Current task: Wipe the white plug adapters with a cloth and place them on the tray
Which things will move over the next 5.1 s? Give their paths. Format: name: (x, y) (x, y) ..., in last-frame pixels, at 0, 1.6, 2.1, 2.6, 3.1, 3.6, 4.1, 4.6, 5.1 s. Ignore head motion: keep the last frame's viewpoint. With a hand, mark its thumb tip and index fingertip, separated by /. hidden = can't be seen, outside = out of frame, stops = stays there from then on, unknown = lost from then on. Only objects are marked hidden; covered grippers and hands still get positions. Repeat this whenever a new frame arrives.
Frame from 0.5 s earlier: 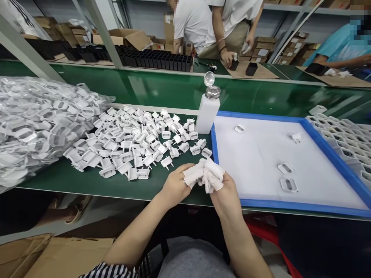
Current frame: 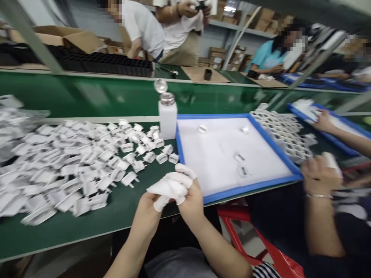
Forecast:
white wiping cloth: (169, 186) (183, 197) (187, 188) (239, 148) (195, 176) (173, 184) (178, 184) (175, 183) (177, 187)
white plug adapter: hidden hidden hidden (234, 149) (247, 136) stops
white plug adapter: hidden hidden hidden hidden (140, 170) (143, 194) (148, 198) (166, 197) (170, 205)
right hand: (172, 185)/(168, 177) (181, 198)/(183, 186) (191, 183)/(182, 173) (235, 145)/(229, 142) (193, 174)/(196, 169) (173, 180)/(174, 173) (177, 185)/(171, 176) (172, 180)/(170, 185) (172, 185)/(169, 183)

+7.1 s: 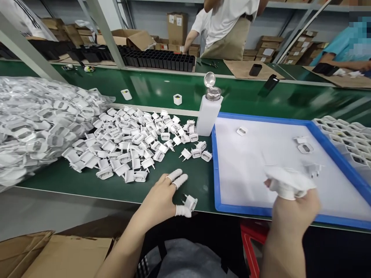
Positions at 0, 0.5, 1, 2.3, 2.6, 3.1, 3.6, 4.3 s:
white wiping cloth: (289, 180) (213, 192) (208, 192) (211, 186) (211, 182) (214, 182) (261, 166) (243, 174)
white plug adapter: (190, 203) (196, 190) (201, 185) (203, 192) (209, 193) (205, 184) (238, 175) (288, 161)
left hand: (190, 209)/(186, 175) (199, 191)/(204, 186) (196, 172)/(204, 174) (203, 182)/(210, 181) (200, 188)/(212, 185) (201, 179)/(206, 176) (191, 171)/(192, 166) (185, 159)/(187, 158)
right hand: (278, 172)/(277, 173) (214, 189)/(209, 181) (207, 190)/(204, 183) (212, 184)/(208, 170) (209, 176)/(201, 171) (211, 181)/(205, 171) (255, 160)/(248, 162) (241, 169)/(236, 168)

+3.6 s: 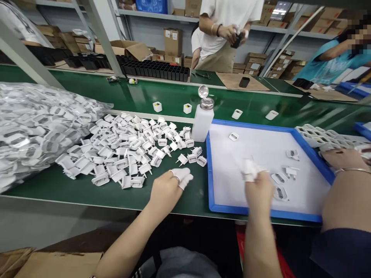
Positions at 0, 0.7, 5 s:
white wiping cloth: (250, 169) (235, 177) (89, 146)
white plug adapter: (230, 178) (272, 164) hidden
left hand: (187, 175)/(188, 171) (181, 164)/(183, 163) outside
right hand: (245, 163)/(240, 166) (233, 172)/(228, 172) (91, 122)/(101, 137)

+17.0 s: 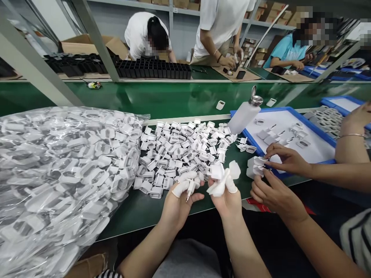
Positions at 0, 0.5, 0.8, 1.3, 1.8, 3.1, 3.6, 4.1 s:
white wiping cloth: (223, 178) (228, 187) (231, 191) (220, 209) (236, 194) (207, 190) (227, 182) (222, 191)
white plug adapter: (191, 188) (195, 198) (198, 204) (203, 193) (196, 185) (196, 193) (195, 192) (191, 199)
left hand: (191, 180)/(195, 175) (204, 196)/(204, 187) (211, 202)/(209, 187) (204, 198)/(206, 209) (206, 193)/(205, 193) (195, 190)/(196, 192) (199, 191)/(202, 180) (205, 198)/(207, 186)
right hand: (224, 173)/(221, 173) (242, 177)/(239, 175) (247, 188)/(245, 173) (250, 169)/(236, 173) (259, 171)/(238, 169) (204, 183)/(206, 190) (229, 168)/(223, 172) (217, 183)/(216, 177)

